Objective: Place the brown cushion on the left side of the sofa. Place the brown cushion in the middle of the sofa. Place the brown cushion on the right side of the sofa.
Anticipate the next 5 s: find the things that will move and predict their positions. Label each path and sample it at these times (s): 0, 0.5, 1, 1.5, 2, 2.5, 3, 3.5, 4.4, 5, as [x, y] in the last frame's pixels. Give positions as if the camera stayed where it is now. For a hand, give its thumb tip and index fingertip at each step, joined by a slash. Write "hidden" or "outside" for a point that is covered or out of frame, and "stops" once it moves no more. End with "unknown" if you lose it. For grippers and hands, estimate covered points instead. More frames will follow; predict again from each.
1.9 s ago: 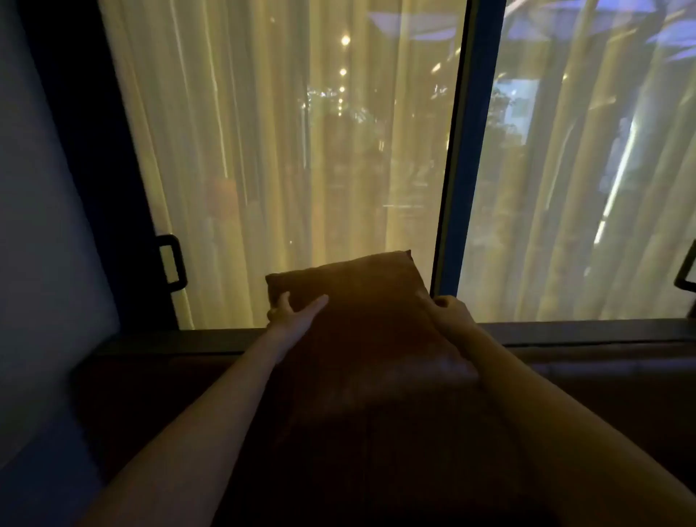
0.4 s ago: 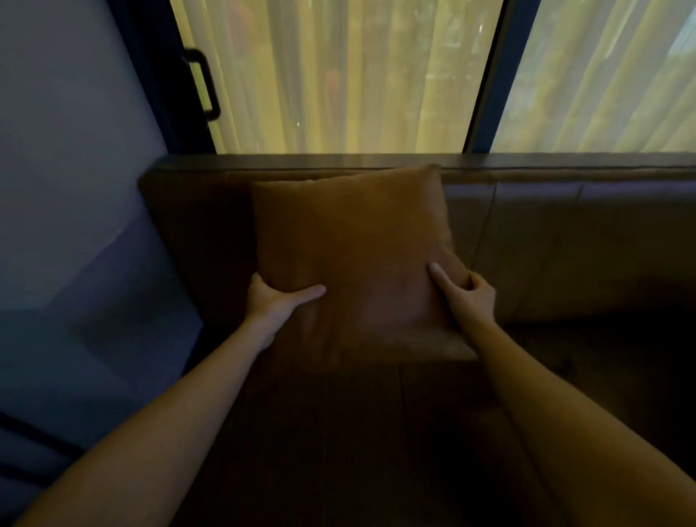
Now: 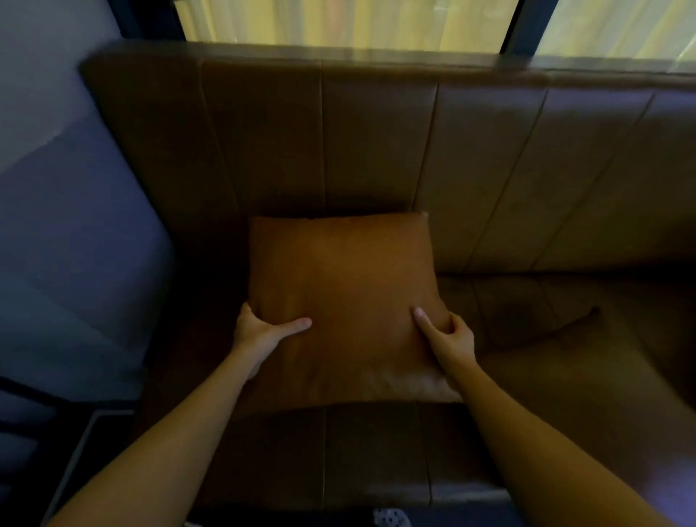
reddish-brown leather cushion: [344, 312] [348, 333] [346, 327] stops
dark brown leather cushion: [604, 418] [604, 418] [604, 418] [604, 418] [618, 445] [592, 423] [505, 316] [491, 327] [440, 313] [440, 313]
left hand: [312, 319]/[260, 298] [318, 338]/[274, 316] [346, 313]/[295, 287] [561, 347]/[487, 327] [585, 399]/[499, 391] [575, 370]/[491, 365] [500, 283]/[441, 269] [483, 287]/[435, 272] outside/[674, 273] outside
right hand: [411, 308]/[437, 311] [406, 333]/[426, 334] [462, 291]/[472, 289] [628, 344]/[631, 336] [663, 403]/[667, 391] [657, 386]/[656, 377] [584, 300]/[589, 294] [561, 302]/[578, 294] outside outside

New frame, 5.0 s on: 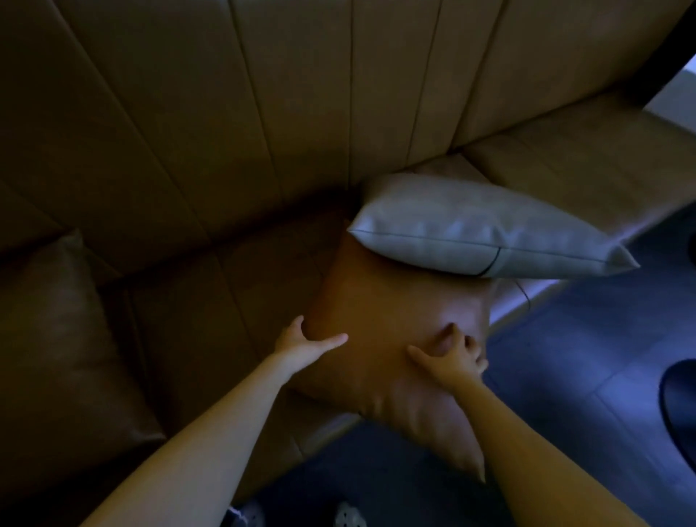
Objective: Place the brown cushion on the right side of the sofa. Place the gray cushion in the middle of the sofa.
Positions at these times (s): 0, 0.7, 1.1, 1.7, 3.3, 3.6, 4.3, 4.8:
tan brown leather cushion: [391, 337] [385, 346] [270, 323] [249, 312] [257, 262] stops
gray cushion: [484, 228] [484, 228] [484, 228] [484, 228] [438, 252] [457, 220] [443, 221] [440, 236]
left hand: [346, 334]/[302, 315] [331, 328]/[285, 295] [210, 293]/[182, 259] [177, 288]/[156, 249] [403, 211]/[343, 207] [425, 173]/[376, 164] [420, 180]/[370, 161] [409, 201]/[343, 223]
right hand: [408, 346]/[454, 322] [398, 338]/[465, 332] [273, 323]/[349, 321] [229, 334]/[304, 333] [501, 220]/[520, 255] unknown

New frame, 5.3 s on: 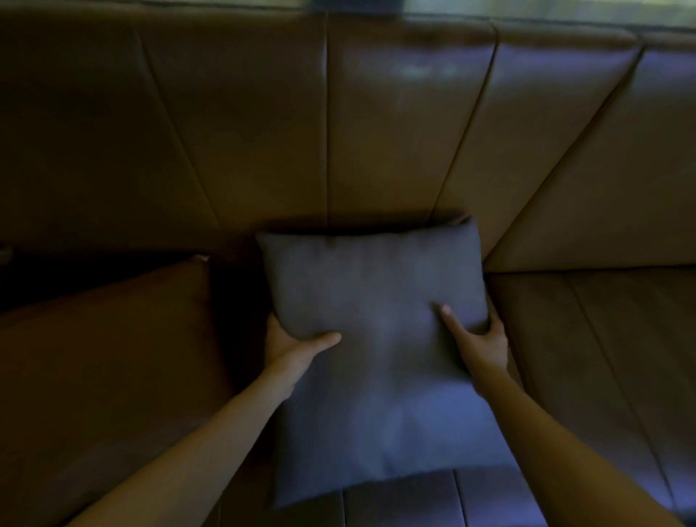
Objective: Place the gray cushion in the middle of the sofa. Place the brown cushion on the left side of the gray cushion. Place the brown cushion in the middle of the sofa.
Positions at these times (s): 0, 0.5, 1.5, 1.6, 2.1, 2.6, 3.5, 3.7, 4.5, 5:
tan brown leather cushion: [109, 386] [109, 386] [109, 386] [109, 386] [88, 396] [93, 371] [128, 275] [127, 279] [176, 271] [176, 271]
gray cushion: [381, 353] [357, 244] [376, 248] stops
left hand: [340, 340]/[292, 310] [300, 276]/[240, 228] [186, 279]/[165, 276] [155, 300]/[128, 298] [19, 349]/outside outside [13, 269]/outside outside outside outside
right hand: [442, 307]/[478, 307] [407, 263]/[452, 249] [305, 284]/[318, 278] [264, 304]/[281, 294] [148, 342]/[209, 326] [158, 325]/[224, 318] [165, 271]/[231, 255] [154, 267]/[205, 272] outside outside

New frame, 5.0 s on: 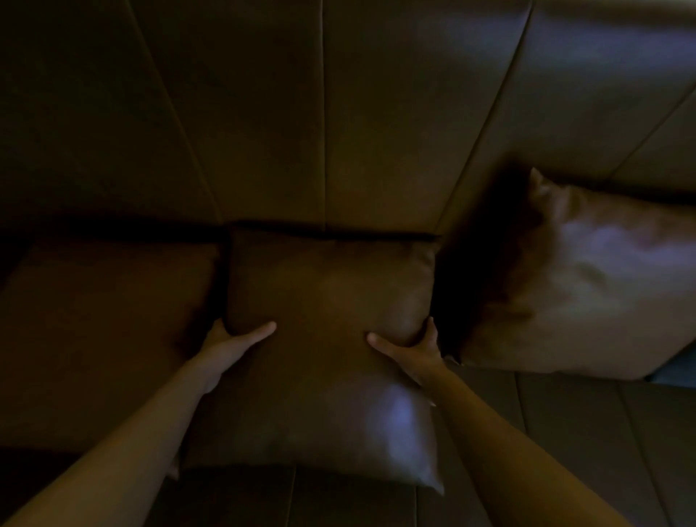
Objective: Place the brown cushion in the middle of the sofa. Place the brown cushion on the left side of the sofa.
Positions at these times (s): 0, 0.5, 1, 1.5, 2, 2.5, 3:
reddish-brown leather cushion: [98, 342] [98, 342] [98, 342] [98, 342] [98, 342] [98, 342] [134, 350]
dark brown leather cushion: [321, 353] [345, 286] [353, 253] [350, 256] [363, 251] stops
left hand: [273, 322]/[234, 314] [292, 292]/[231, 252] [304, 279]/[248, 225] [304, 264]/[239, 226] [178, 230]/[151, 217] [0, 291]/outside [13, 320]/[12, 302]
right hand: [369, 336]/[428, 316] [401, 312]/[474, 261] [417, 286]/[477, 246] [425, 274]/[456, 268] [298, 227]/[313, 257] [138, 310]/[186, 318] [132, 324]/[212, 321]

